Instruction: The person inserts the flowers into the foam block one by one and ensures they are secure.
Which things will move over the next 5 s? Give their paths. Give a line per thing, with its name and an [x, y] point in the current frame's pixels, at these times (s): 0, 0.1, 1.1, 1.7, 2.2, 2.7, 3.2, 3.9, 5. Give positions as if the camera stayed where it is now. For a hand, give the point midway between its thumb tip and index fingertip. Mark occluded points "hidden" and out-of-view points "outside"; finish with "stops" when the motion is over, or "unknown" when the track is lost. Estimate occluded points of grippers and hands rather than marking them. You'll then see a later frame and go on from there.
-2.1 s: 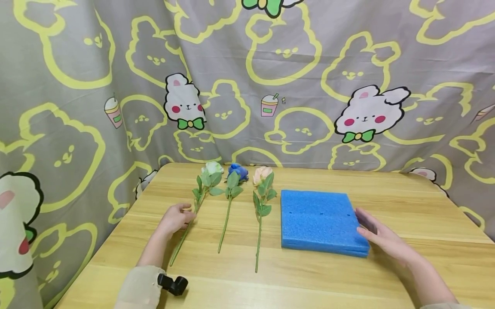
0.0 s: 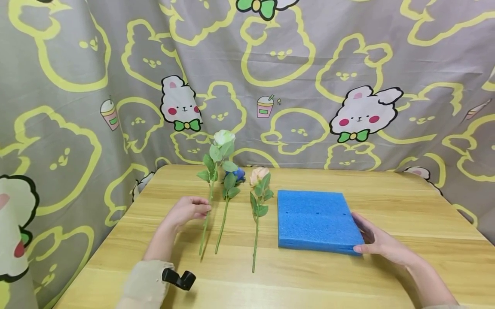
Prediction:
pale green rose: [212, 183] [216, 180] [255, 161] [273, 148] [295, 138] [324, 134] [350, 140] [357, 146] [359, 153]
left hand: [209, 208] [214, 207] [254, 194] [275, 183] [297, 175] [324, 177] [349, 180] [355, 181] [356, 190]

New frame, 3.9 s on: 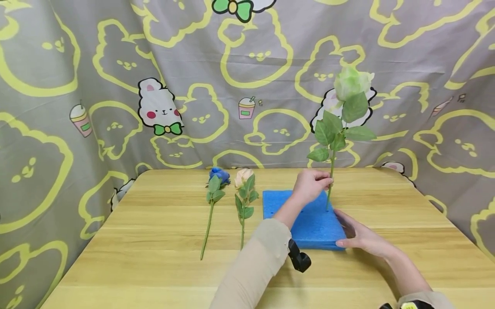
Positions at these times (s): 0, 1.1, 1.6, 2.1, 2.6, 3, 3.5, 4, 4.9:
pale green rose: [336, 144] [337, 151] [340, 153] stops
left hand: [334, 178] [336, 187] [336, 190] [336, 194] [336, 194] [334, 195] [321, 190] [301, 182] [250, 181]

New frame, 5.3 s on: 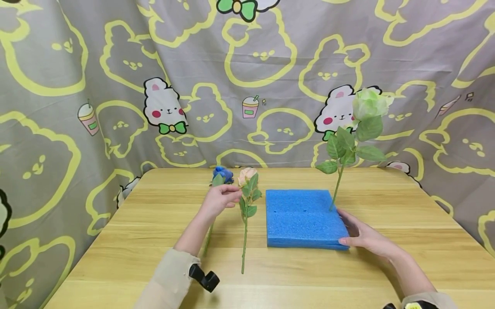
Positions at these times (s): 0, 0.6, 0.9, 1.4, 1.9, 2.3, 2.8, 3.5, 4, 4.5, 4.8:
peach rose: [247, 212] [247, 212] [247, 212] [247, 213] [250, 211] [251, 210] [248, 201] [251, 186] [258, 178] [270, 163] [280, 155]
left hand: [241, 192] [243, 211] [245, 216] [246, 221] [250, 222] [250, 222] [249, 214] [252, 204] [261, 197] [275, 188] [283, 182]

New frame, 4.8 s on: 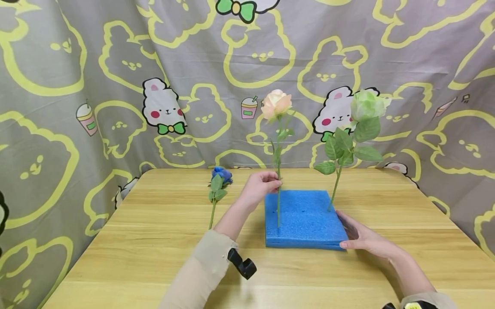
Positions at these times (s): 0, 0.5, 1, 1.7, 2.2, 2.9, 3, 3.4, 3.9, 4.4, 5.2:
peach rose: [278, 155] [291, 146] [302, 145] [307, 151] [308, 154] [310, 158] stops
left hand: [282, 183] [293, 176] [305, 176] [310, 179] [310, 181] [310, 188] [310, 188] [310, 192] [310, 193] [310, 194] [305, 186]

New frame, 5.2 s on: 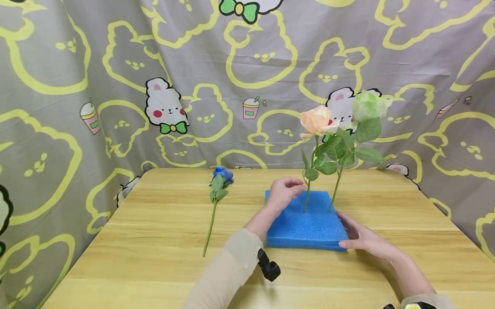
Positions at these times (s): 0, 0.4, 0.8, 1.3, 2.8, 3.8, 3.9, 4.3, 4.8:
blue rose: [216, 202] [216, 202] [216, 202] [216, 202] [216, 202] [224, 205] [226, 205] [230, 203] [230, 197]
left hand: [306, 186] [287, 182] [259, 181] [228, 186] [211, 210] [219, 217] [221, 218] [226, 218] [230, 214]

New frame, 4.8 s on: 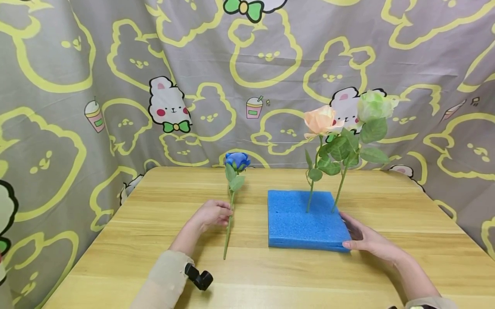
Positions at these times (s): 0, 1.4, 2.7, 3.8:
blue rose: [233, 197] [260, 162] [278, 157] [279, 161]
left hand: [232, 214] [263, 181] [281, 177] [282, 183]

